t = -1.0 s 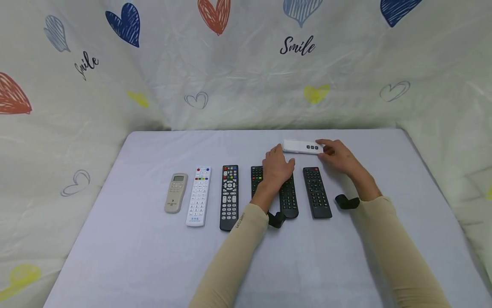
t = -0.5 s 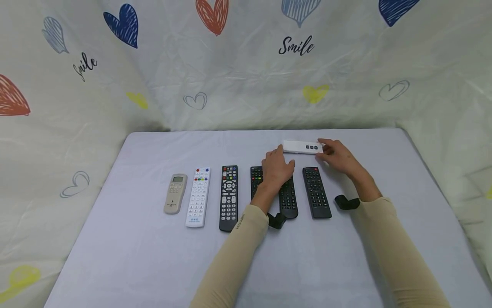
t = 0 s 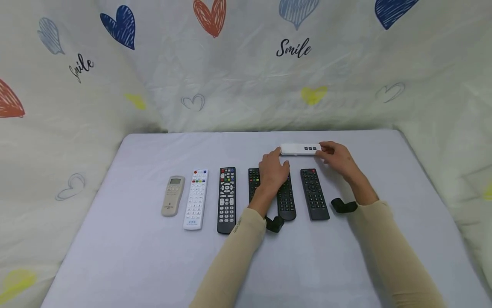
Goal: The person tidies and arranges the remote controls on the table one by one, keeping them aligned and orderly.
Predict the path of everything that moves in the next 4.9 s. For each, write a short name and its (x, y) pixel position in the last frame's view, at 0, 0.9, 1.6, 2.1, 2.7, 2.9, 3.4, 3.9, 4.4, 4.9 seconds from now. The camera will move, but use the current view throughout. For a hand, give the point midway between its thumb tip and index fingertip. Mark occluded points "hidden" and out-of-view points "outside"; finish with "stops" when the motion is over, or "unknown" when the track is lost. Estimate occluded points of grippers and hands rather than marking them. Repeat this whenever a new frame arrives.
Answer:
small white three-button remote: (301, 150) (304, 146) (315, 156) (324, 159) (337, 169) (340, 172) (345, 179) (345, 186) (341, 187) (338, 188)
left hand: (291, 153) (295, 151) (311, 164) (324, 170) (340, 182) (344, 185) (351, 193) (352, 200) (348, 200) (345, 201)
right hand: (326, 148) (331, 140) (339, 143) (343, 145) (351, 151) (353, 153) (353, 160) (352, 166) (349, 169) (345, 170)

